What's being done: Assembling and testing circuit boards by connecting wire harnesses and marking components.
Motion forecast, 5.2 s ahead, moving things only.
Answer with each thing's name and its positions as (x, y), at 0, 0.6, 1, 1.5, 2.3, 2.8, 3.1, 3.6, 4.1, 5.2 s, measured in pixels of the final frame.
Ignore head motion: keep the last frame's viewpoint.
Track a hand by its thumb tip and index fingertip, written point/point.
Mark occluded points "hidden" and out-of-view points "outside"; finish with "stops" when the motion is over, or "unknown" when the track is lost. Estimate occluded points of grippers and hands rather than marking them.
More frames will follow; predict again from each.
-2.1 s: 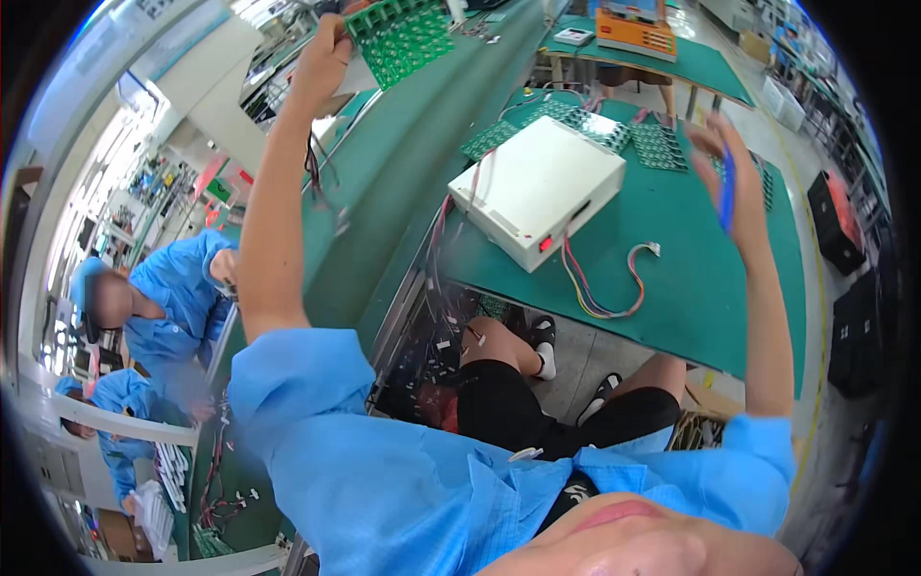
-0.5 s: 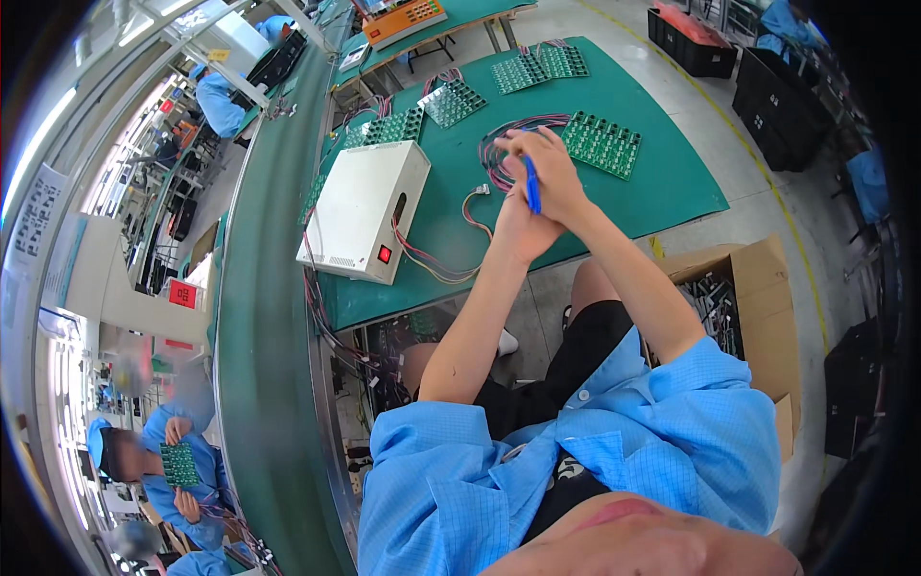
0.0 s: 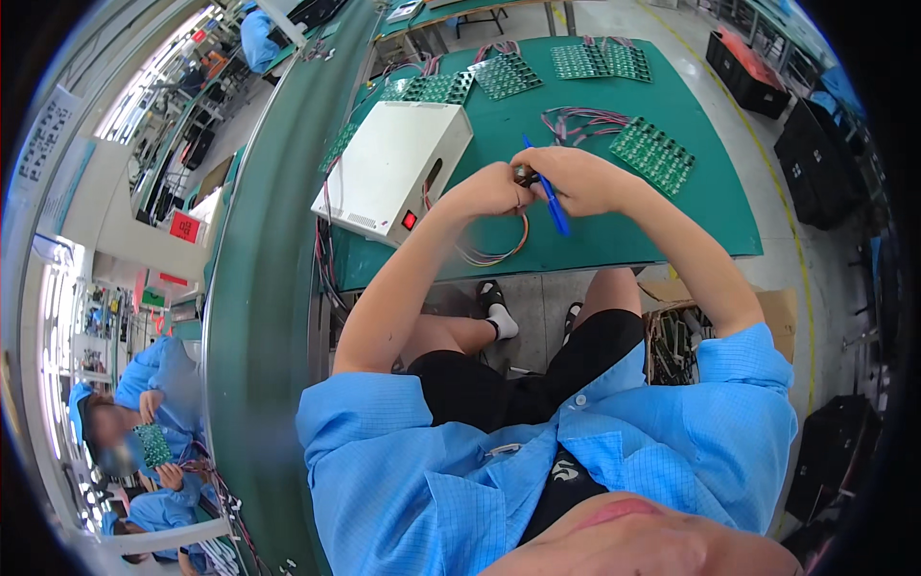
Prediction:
blue marker pen: (550, 196) (589, 141) (590, 150) (593, 140) (553, 172) (528, 215) (513, 217) (513, 217) (561, 182) (567, 182)
red and black wire harness with white plugs: (571, 130) (596, 116) (590, 120) (588, 119) (588, 135) (583, 113) (570, 108) (568, 109) (579, 121) (566, 128)
multicolored tester cable: (504, 253) (509, 234) (508, 228) (503, 227) (503, 237) (502, 241) (492, 242) (492, 243) (501, 231) (489, 241)
left hand: (529, 199)/(520, 204) (520, 145)/(517, 146) (531, 153)/(530, 148) (518, 142)/(532, 151) (511, 120)/(512, 114) (653, 184)/(699, 153) (655, 183)/(687, 143) (661, 186)/(691, 149) (543, 106)/(531, 85) (511, 164)/(509, 162)
right hand: (541, 189)/(525, 172) (541, 139)/(546, 140) (539, 148)/(544, 150) (539, 140)/(542, 140) (530, 176)/(518, 161) (505, 210)/(490, 184) (498, 203)/(481, 179) (501, 202)/(481, 177) (525, 172)/(517, 159) (532, 172)/(525, 170)

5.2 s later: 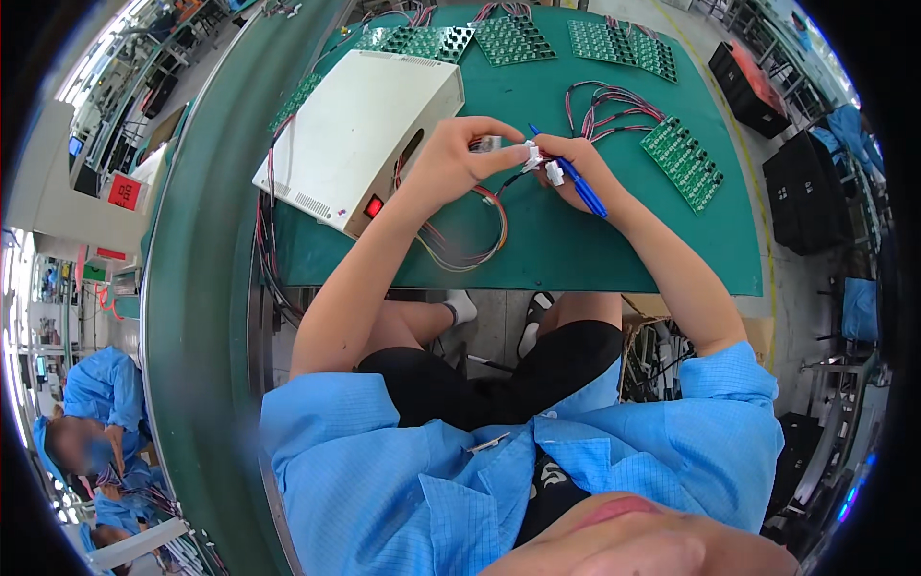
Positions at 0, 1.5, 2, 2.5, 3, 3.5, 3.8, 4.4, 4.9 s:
blue marker pen: (578, 183) (567, 172) (536, 199) (521, 212) (518, 207) (565, 193) (576, 180) stops
red and black wire harness with white plugs: (590, 118) (598, 121) (596, 125) (582, 145) (573, 144) (607, 123) (593, 116) stops
multicolored tester cable: (482, 256) (482, 267) (464, 276) (469, 271) (467, 272) (480, 263) (495, 244) (485, 250) (487, 244)
left hand: (517, 151)/(511, 146) (507, 151)/(520, 166) (576, 117)/(583, 91) (651, 168)/(687, 134) (648, 181)/(681, 141) (616, 128)/(613, 82) (529, 163)/(515, 153) (529, 151)/(531, 134) (522, 152)/(521, 141)
right hand: (537, 163)/(529, 159) (528, 165)/(536, 157) (520, 195)/(511, 176) (509, 208)/(502, 195) (504, 204)/(502, 193) (534, 189)/(525, 172) (539, 163)/(539, 156) (544, 157)/(535, 151) (535, 153)/(533, 141)

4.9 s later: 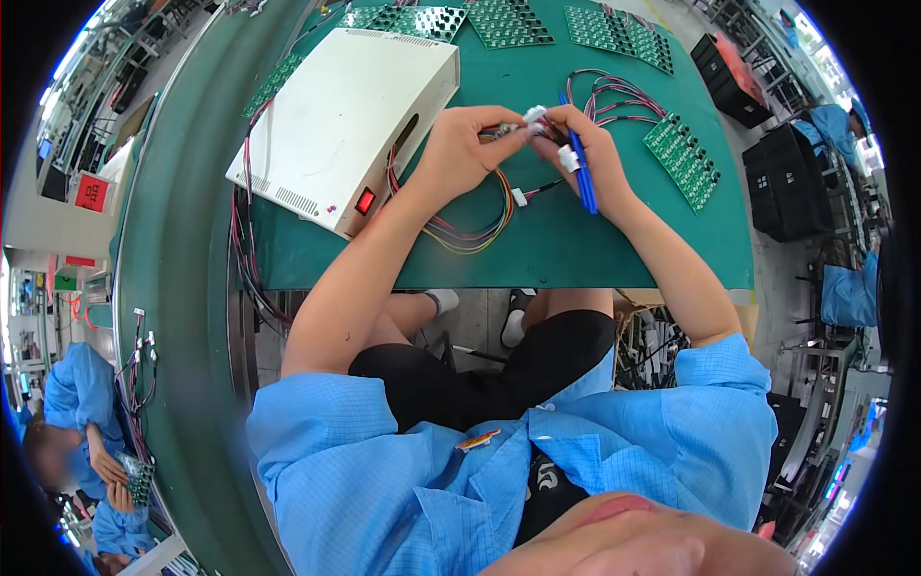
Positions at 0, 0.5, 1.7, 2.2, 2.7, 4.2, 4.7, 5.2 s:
blue marker pen: (581, 168) (587, 164) (581, 164) (561, 178) (548, 166) hidden (597, 167) (614, 150)
red and black wire harness with white plugs: (597, 104) (603, 103) (593, 105) (604, 107) (611, 105) (612, 88) (618, 107) (618, 96)
multicolored tester cable: (486, 238) (496, 261) (505, 262) (494, 262) (467, 258) (396, 179) (498, 248) (486, 241)
left hand: (527, 141)/(523, 129) (512, 130)/(526, 139) (515, 126)/(531, 135) (511, 134)/(518, 154) (544, 102)/(537, 79) (673, 188)/(720, 158) (590, 93)/(563, 70) (536, 137)/(523, 130)
right hand: (537, 143)/(537, 129) (553, 139)/(551, 130) (562, 144)/(549, 127) (548, 156)/(537, 138) (513, 153)/(516, 140) (517, 168)/(499, 140) (546, 140)/(549, 131) (571, 109)/(566, 103)

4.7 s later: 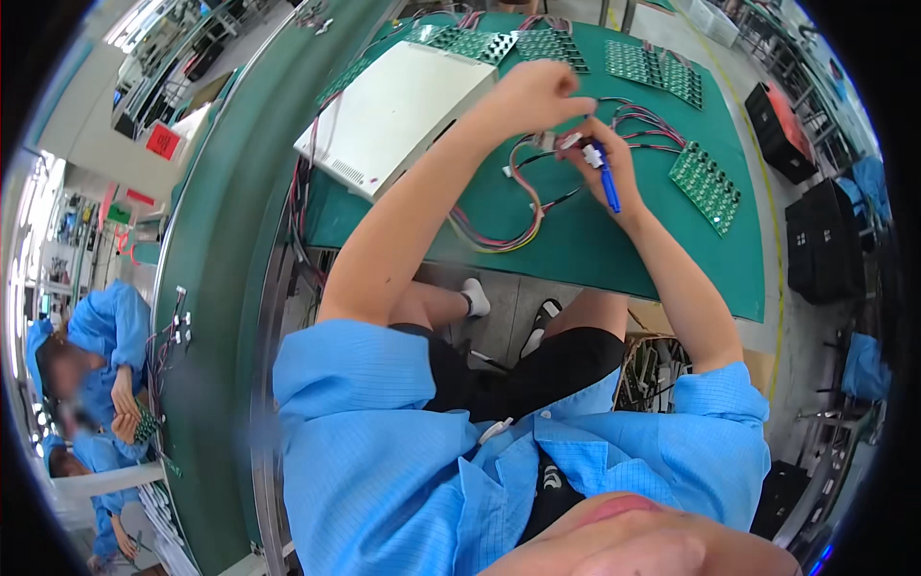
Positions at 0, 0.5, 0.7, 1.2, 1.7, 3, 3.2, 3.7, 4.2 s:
blue marker pen: (606, 180) (620, 165) (596, 174) (607, 174) (608, 175) (591, 178) (578, 183) (555, 202) (546, 205)
red and black wire harness with white plugs: (627, 127) (626, 116) (615, 119) (619, 120) (615, 121) (622, 125) (620, 128) (601, 162) (617, 114)
multicolored tester cable: (511, 242) (501, 234) (500, 229) (509, 237) (511, 239) (503, 247) (486, 243) (486, 248) (480, 251)
left hand: (601, 113)/(583, 94) (551, 147)/(544, 143) (548, 147)/(543, 138) (540, 128)/(551, 140) (543, 141)/(553, 151) (539, 149)/(548, 160) (530, 145)/(537, 151) (669, 179)/(692, 153) (660, 203)/(691, 157)
right hand: (562, 152)/(565, 145) (585, 126)/(582, 121) (575, 151)/(564, 135) (570, 141)/(570, 136) (560, 148)/(564, 155) (551, 155)/(561, 159) (536, 163)/(546, 158) (524, 184)/(515, 162) (521, 191)/(509, 163)

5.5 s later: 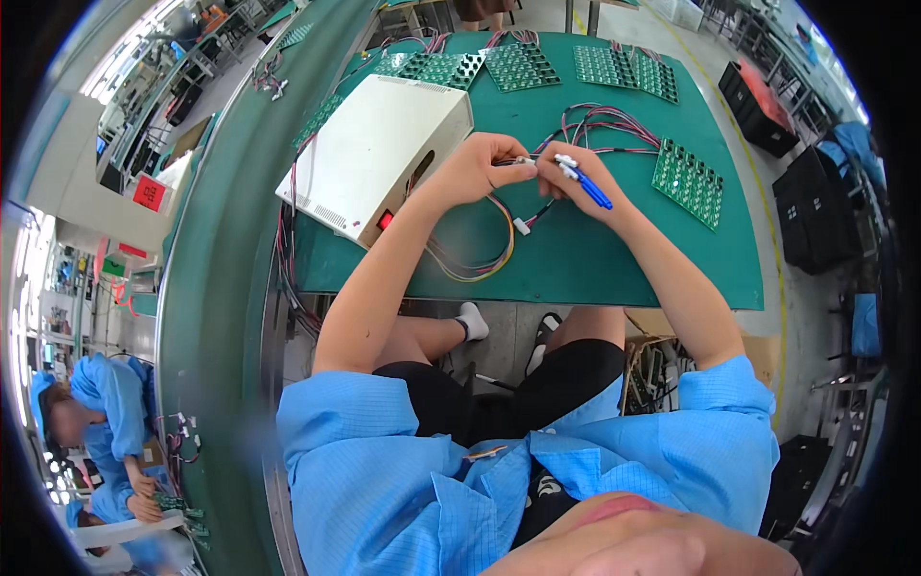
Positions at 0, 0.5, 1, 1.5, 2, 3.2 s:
blue marker pen: (587, 184) (563, 197) (596, 179) (584, 188) (548, 196) (524, 225)
left hand: (534, 175)/(526, 170) (537, 164)/(531, 175) (513, 146)/(526, 161) (520, 159)/(527, 175) (521, 135)/(516, 134) (667, 211)/(692, 167)
right hand: (539, 167)/(542, 177) (544, 179)/(536, 166) (541, 160)/(544, 173) (532, 172)/(542, 179) (513, 184)/(517, 179) (513, 195)/(501, 183)

